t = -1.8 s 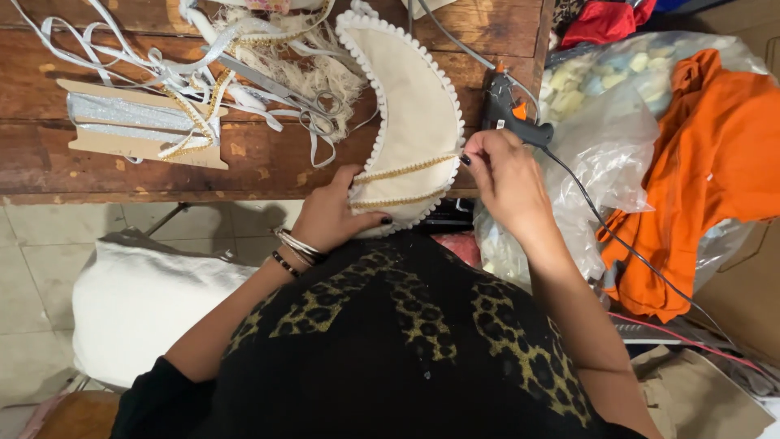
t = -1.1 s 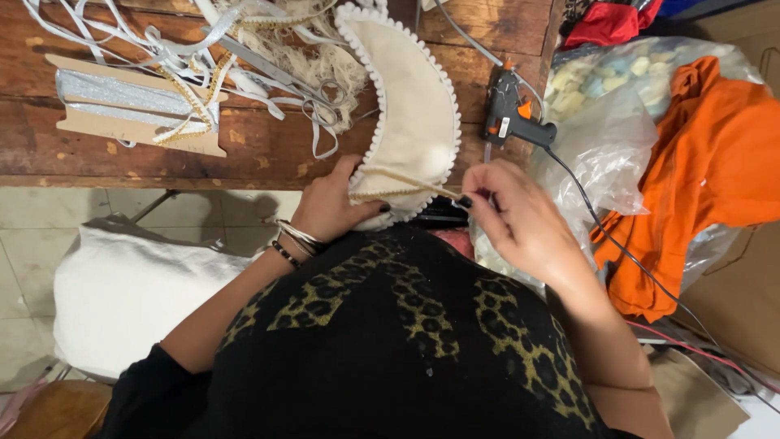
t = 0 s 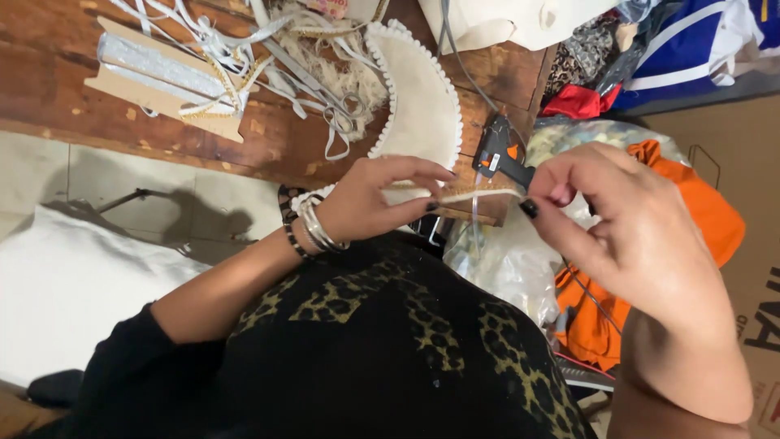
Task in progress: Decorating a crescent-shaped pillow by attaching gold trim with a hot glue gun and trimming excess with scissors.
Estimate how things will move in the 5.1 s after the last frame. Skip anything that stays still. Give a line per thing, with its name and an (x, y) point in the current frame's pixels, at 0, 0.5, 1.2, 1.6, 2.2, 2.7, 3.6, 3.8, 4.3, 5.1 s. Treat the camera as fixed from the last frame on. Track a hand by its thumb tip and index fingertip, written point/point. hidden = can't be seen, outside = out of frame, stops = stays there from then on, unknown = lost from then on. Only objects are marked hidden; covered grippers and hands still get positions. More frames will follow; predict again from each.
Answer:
short strip of gold trim: (478, 193) (464, 194) (465, 175) (422, 162) (412, 154) (411, 151) (408, 152) (407, 153) (409, 157) (412, 158)
left hand: (434, 203)/(448, 175) (429, 236)/(441, 208) (408, 182)/(412, 167) (368, 164)/(365, 158) (365, 160)/(365, 161) (363, 162)/(364, 163) (358, 160)/(356, 170) stops
right hand: (541, 200)/(542, 204) (543, 197)/(545, 199) (561, 192)/(553, 193) (486, 161)/(486, 157) (465, 143)/(470, 147) (465, 136)/(470, 138) (468, 139)/(466, 142) (471, 146)/(468, 147) (474, 151)/(470, 153) (469, 146)/(471, 145)

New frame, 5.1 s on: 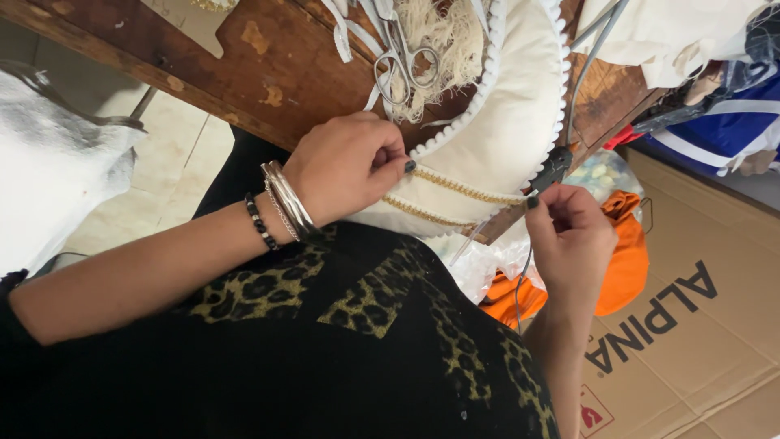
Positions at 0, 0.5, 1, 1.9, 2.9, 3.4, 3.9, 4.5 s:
cream crescent pillow with pom-pom edge: (512, 132) (512, 132) (507, 136) (617, 203) (596, 206) (594, 207) (605, 258) (558, 254)
short strip of gold trim: (469, 190) (466, 189) (465, 190) (553, 262) (535, 267) (525, 259) (554, 330) (552, 357)
left hand: (406, 167)/(395, 167) (407, 167)/(396, 165) (411, 175)/(417, 155) (533, 283)/(551, 250) (515, 284)/(526, 236) (492, 256)/(512, 206) (548, 355)/(601, 258) (522, 349)/(560, 251)
right hand: (538, 205)/(541, 206) (524, 199)/(529, 199) (521, 190)/(531, 174) (626, 248)/(621, 204) (615, 247)/(596, 225) (620, 257)/(600, 236) (619, 328)/(628, 313) (590, 384)/(603, 392)

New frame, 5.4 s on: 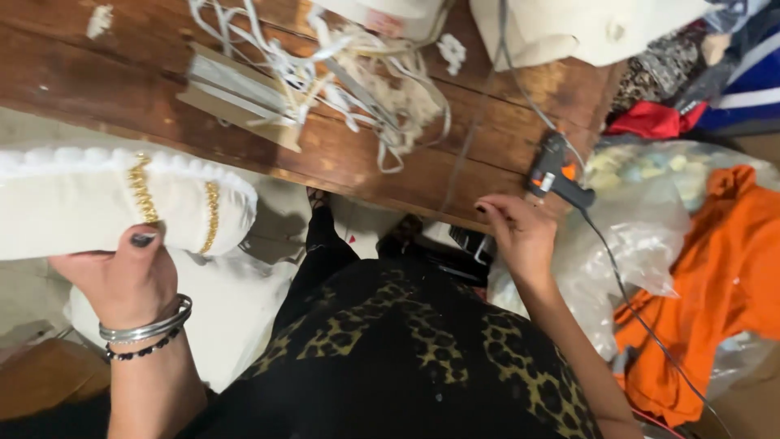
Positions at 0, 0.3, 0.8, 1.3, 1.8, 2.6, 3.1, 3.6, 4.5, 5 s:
cream crescent pillow with pom-pom edge: (104, 205) outside outside outside outside outside outside outside outside outside
short strip of gold trim: (141, 195) (82, 136) (67, 26) outside outside outside outside outside outside outside
silver metal scissors: (363, 100) (363, 100) (367, 112) (288, 84) (272, 48) (267, 42) (262, 31) (272, 32) (293, 19) (290, 11)
left hand: (153, 219)/(63, 182) (72, 157)/(15, 110) (40, 51)/outside outside outside outside outside outside outside outside
right hand: (485, 202)/(481, 199) (394, 141)/(396, 107) (383, 138)/(397, 123) (266, 139)/(328, 103) (252, 105)/(313, 81) (253, 102)/(315, 89) (250, 85)/(300, 74) (254, 81)/(318, 81) (277, 66)/(326, 71) (276, 65)/(330, 69)

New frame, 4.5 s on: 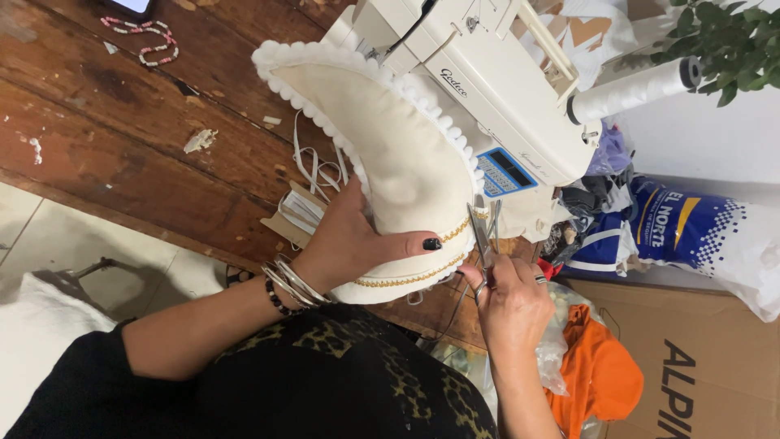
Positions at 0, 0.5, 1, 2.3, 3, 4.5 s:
cream crescent pillow with pom-pom edge: (405, 171) (408, 172) (414, 174) (462, 199) (518, 216) (586, 223)
short strip of gold trim: (446, 237) (450, 237) (453, 242) (480, 275) (517, 265) (598, 282)
silver metal scissors: (484, 250) (489, 249) (492, 254) (581, 243) (630, 221) (535, 360)
left hand: (434, 248)/(406, 179) (437, 248)/(407, 182) (440, 252)/(408, 189) (471, 279)/(448, 202) (521, 245)/(491, 224) (605, 259)/(598, 250)
right hand: (456, 267)/(492, 280) (462, 270)/(501, 283) (463, 274)/(502, 285) (516, 251)/(505, 245) (571, 234)/(563, 249) (553, 411)/(523, 409)

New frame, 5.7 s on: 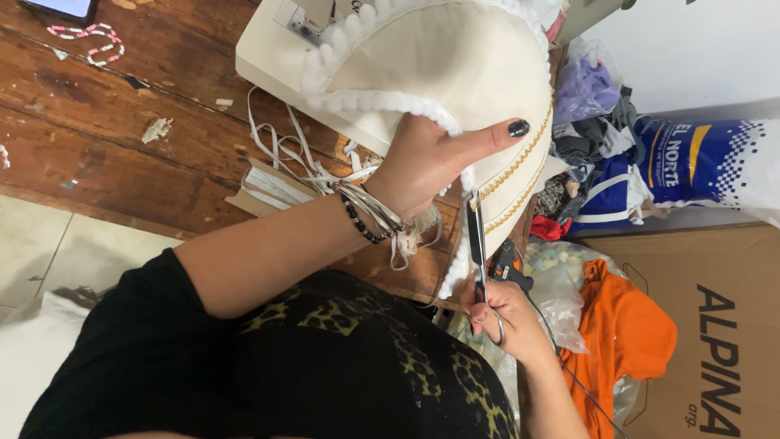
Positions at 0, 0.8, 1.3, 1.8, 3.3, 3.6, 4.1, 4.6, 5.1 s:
cream crescent pillow with pom-pom edge: (490, 100) (484, 85) (475, 142) (459, 175) (541, 237) (579, 242) (616, 282) (627, 289) (631, 284)
short strip of gold trim: (517, 165) (508, 149) (477, 205) (457, 228) (539, 272) (586, 302) (614, 334) (616, 345) (604, 338)
silver metal scissors: (479, 266) (477, 267) (542, 201) (507, 200) (391, 221) stops
black and orange hot glue gun: (507, 266) (507, 266) (507, 266) (507, 266) (521, 277) (572, 302) (695, 391) (678, 385) (664, 379)
left hand: (515, 138)/(442, 160) (507, 122)/(495, 120) (487, 181)/(494, 140) (421, 227)/(432, 170) (543, 258)/(525, 203) (583, 300)/(561, 212) (619, 335)/(604, 249) (634, 343)/(612, 251) (644, 340)/(608, 254)
right hand: (475, 306)/(476, 325) (482, 328)/(471, 326) (509, 206)/(498, 203) (475, 222)/(466, 219) (510, 295)/(520, 267) (544, 318)/(560, 299) (624, 341)/(640, 341) (632, 347)/(657, 355) (613, 342)/(634, 348)

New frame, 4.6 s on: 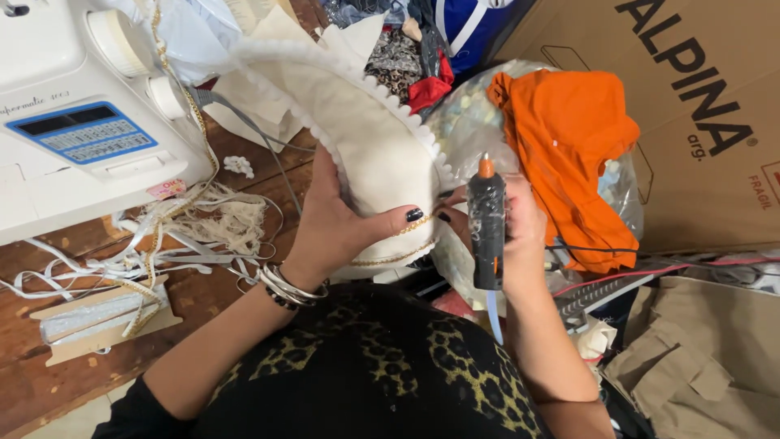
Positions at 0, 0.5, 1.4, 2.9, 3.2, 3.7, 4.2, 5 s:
cream crescent pillow with pom-pom edge: (378, 156) (373, 149) (333, 157) (323, 154) (332, 156) (337, 142) (325, 136) (312, 126)
short strip of gold trim: (414, 226) (407, 224) hidden hidden (401, 219) (390, 219) (368, 220) (373, 154)
black and orange hot glue gun: (486, 226) (490, 218) (498, 257) (496, 250) (499, 244) (495, 243) (482, 245) (512, 252)
left hand: (414, 216)/(345, 121) (411, 209)/(346, 128) (387, 218)/(315, 112) (363, 224)/(304, 137) (371, 224)/(305, 130) (372, 213)/(320, 124) (357, 204)/(313, 124) (335, 148)/(331, 164)
right hand: (443, 208)/(469, 196) (440, 209)/(458, 201) (498, 314)/(482, 259) (507, 298)/(487, 257) (507, 288)/(488, 252) (491, 285)/(488, 250) (474, 287)/(479, 241) (514, 290)/(485, 265)

